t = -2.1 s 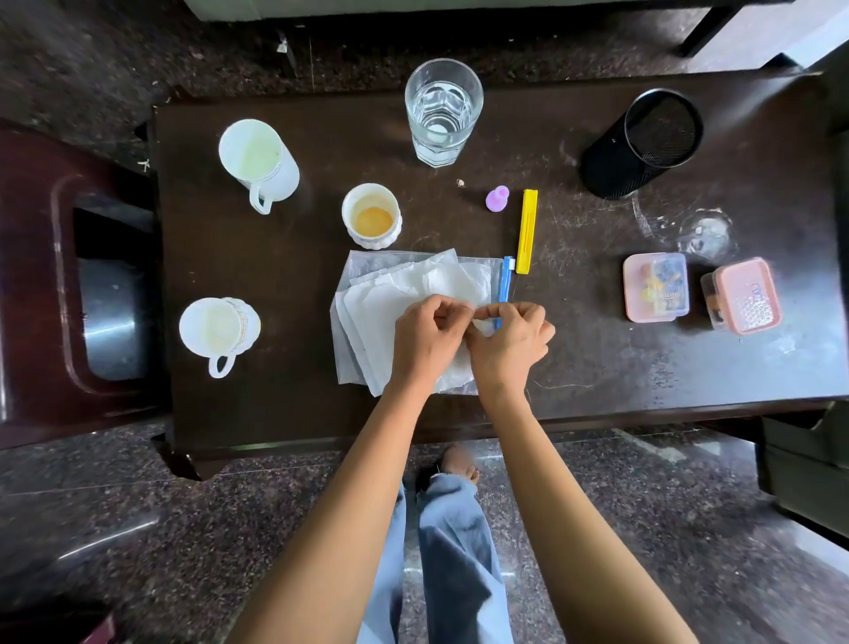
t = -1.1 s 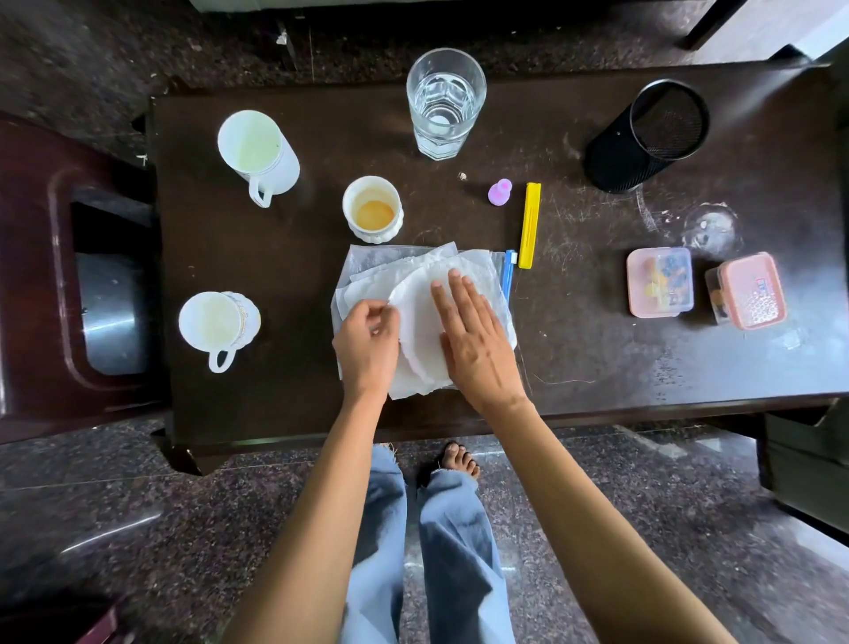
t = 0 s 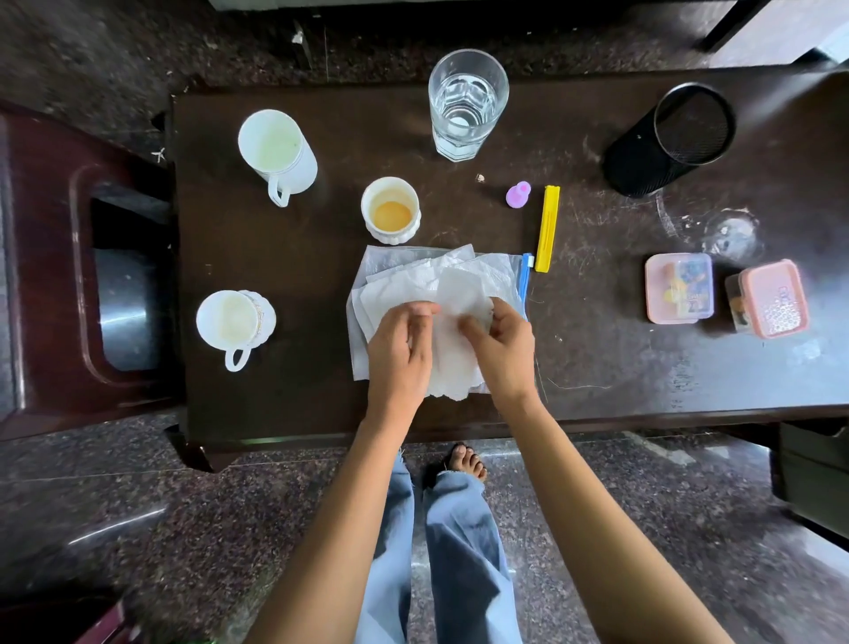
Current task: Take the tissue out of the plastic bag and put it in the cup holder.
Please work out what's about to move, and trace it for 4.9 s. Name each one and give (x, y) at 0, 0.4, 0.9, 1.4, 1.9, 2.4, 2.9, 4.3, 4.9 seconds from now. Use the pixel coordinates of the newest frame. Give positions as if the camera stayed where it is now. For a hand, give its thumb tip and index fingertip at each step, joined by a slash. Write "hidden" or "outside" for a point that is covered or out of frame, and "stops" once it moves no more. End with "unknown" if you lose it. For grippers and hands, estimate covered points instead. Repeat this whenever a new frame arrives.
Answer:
stack of white tissues: (440, 316) (440, 315) (436, 312) (439, 319) (435, 316) (439, 314) (433, 322) (431, 322) (505, 221)
left hand: (423, 309)/(436, 309) (446, 324)/(431, 310) (477, 326)/(451, 310) (403, 323)/(404, 326) (419, 341)/(395, 312) (442, 337)/(422, 291) (415, 342)/(354, 318) (417, 310)/(391, 293) (472, 199)/(474, 205)
right hand: (464, 319)/(465, 322) (470, 307)/(480, 298) (460, 287)/(465, 317) (487, 277)/(486, 282) (497, 296)/(499, 280) (457, 333)/(471, 290) (462, 317)/(510, 272) (447, 309)/(468, 300) (516, 234)/(534, 224)

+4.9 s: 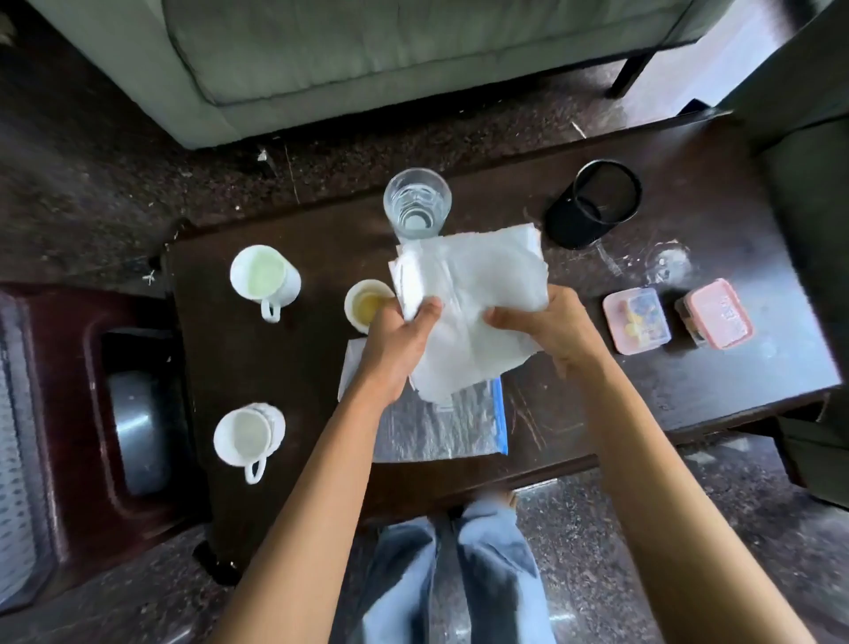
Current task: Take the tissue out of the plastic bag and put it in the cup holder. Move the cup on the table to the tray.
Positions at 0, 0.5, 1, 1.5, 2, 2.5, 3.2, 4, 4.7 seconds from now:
stack of white tissues: (470, 303) (624, 131) (640, 149) (594, 172) (604, 178) (613, 187) stops
tall white mug: (265, 277) (265, 277) (265, 277) (265, 277) (265, 277) (265, 277) (265, 277) outside outside
left hand: (437, 295)/(440, 297) (597, 126)/(590, 117) (624, 146)/(621, 134) (587, 186)/(572, 192) (613, 173)/(585, 191) (415, 203)/(414, 210) (189, 296)/(212, 315) outside outside
right hand: (480, 316)/(494, 302) (673, 138)/(673, 144) (647, 171)/(652, 168) (615, 187)/(619, 202) (635, 190)/(636, 184) (488, 199)/(494, 167) (288, 313)/(226, 256) outside outside

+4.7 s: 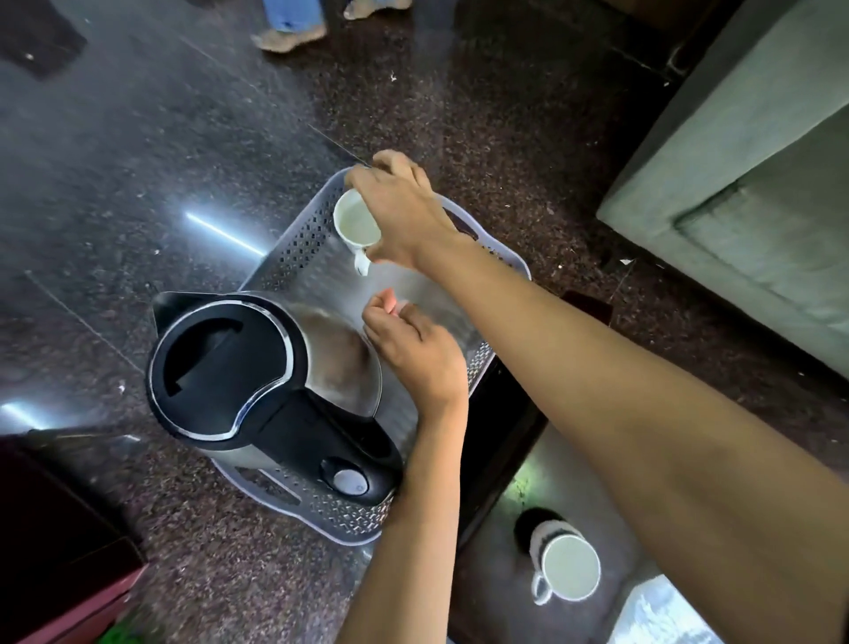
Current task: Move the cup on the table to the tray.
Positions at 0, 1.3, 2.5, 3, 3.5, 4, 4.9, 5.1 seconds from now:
empty white patterned cup: (564, 560) (564, 560) (498, 271) (420, 258) (412, 248) stops
white cup with tea: (771, 584) (771, 584) (771, 584) (771, 584) (771, 584) (771, 584) (741, 573) (740, 562)
left hand: (396, 311)/(385, 298) (610, 491)/(612, 472) (453, 327)/(440, 312) (406, 320)/(392, 310) (417, 307)/(399, 288) (599, 396)/(583, 363) (690, 553)/(684, 521) (673, 533)/(666, 500)
right hand: (369, 255)/(356, 188) (619, 577)/(607, 497) (484, 312)/(502, 232) (420, 286)/(414, 218) (427, 276)/(417, 197) (647, 379)/(680, 329) (724, 589)/(762, 545) (722, 578)/(760, 532)

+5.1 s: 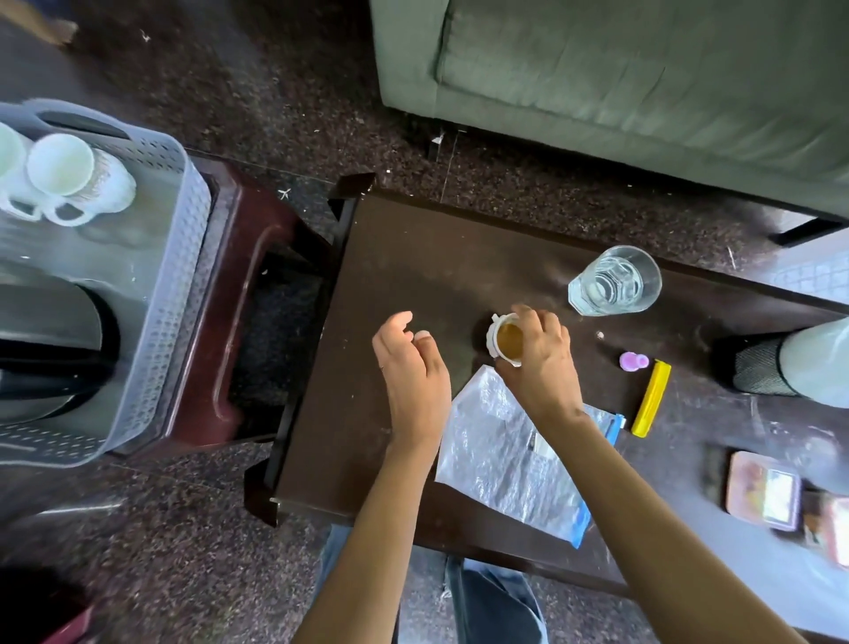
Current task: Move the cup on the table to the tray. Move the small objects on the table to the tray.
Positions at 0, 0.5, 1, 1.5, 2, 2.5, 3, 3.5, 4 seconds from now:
white cup with tea: (508, 340) (243, 193) (126, 180) (135, 181) (147, 181) stops
yellow sealing clip: (650, 398) (650, 398) (650, 398) (650, 398) (650, 398) (650, 398) (656, 391) (687, 332) (336, 181)
left hand: (417, 334)/(409, 310) (172, 261)/(160, 247) (95, 225)/(84, 220) (108, 219)/(99, 212) (192, 227)/(178, 205) (528, 351)/(519, 327) (606, 401)/(594, 376) (570, 362)/(557, 337) (246, 268)/(225, 258)
right hand: (499, 359)/(515, 307) (245, 222)/(251, 152) (127, 213)/(125, 133) (150, 213)/(122, 135) (314, 181)/(308, 133) (600, 382)/(606, 350) (646, 410)/(659, 404) (683, 363)/(689, 345) (361, 210)/(350, 167)

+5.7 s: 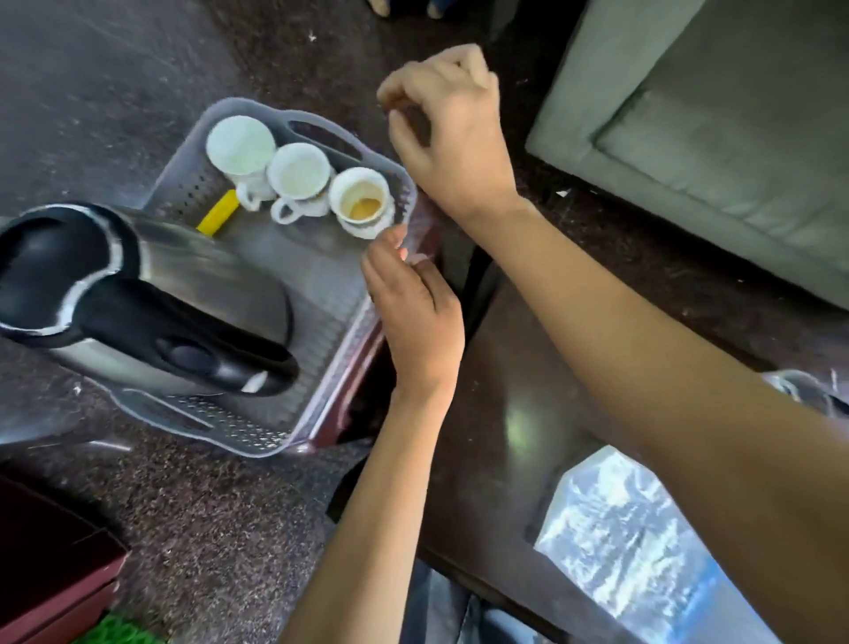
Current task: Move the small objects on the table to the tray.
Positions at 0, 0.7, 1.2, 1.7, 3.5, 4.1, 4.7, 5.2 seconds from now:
small purple peg: (769, 486) (769, 486) (746, 486) (589, 336) (235, 218) stops
left hand: (405, 265)/(394, 236) (667, 430)/(673, 403) (676, 474)/(681, 448) (504, 368)/(507, 338) (417, 272)/(405, 247) (730, 485)/(740, 459) (842, 621)/(844, 600) outside
right hand: (402, 119)/(392, 106) (740, 456)/(734, 432) (771, 505)/(752, 487) (607, 354)/(593, 334) (390, 187)/(398, 169) (777, 525)/(784, 509) outside outside

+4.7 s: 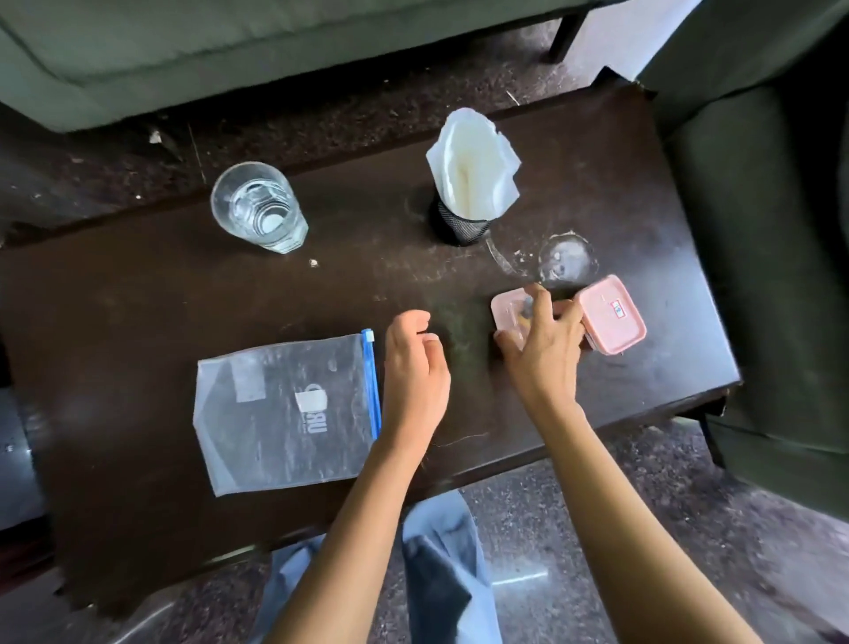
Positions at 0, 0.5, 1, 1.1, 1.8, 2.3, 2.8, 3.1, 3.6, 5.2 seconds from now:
square pink-lidded container: (520, 316) (496, 333) (510, 329) (508, 327) (508, 327) (508, 327) hidden hidden hidden (222, 309)
rectangular pink-lidded container: (609, 315) (609, 315) (609, 308) (616, 307) (304, 297) outside outside outside outside hidden
left hand: (424, 334)/(427, 314) (503, 328)/(474, 295) (502, 319)/(462, 300) (493, 319)/(459, 304) (290, 304)/(277, 280) outside outside outside outside (150, 364)/(156, 358)
right hand: (501, 332)/(529, 289) (536, 331)/(520, 351) (592, 342)/(635, 305) (602, 339)/(636, 308) (320, 352)/(321, 271) outside outside outside outside (231, 350)/(234, 274)

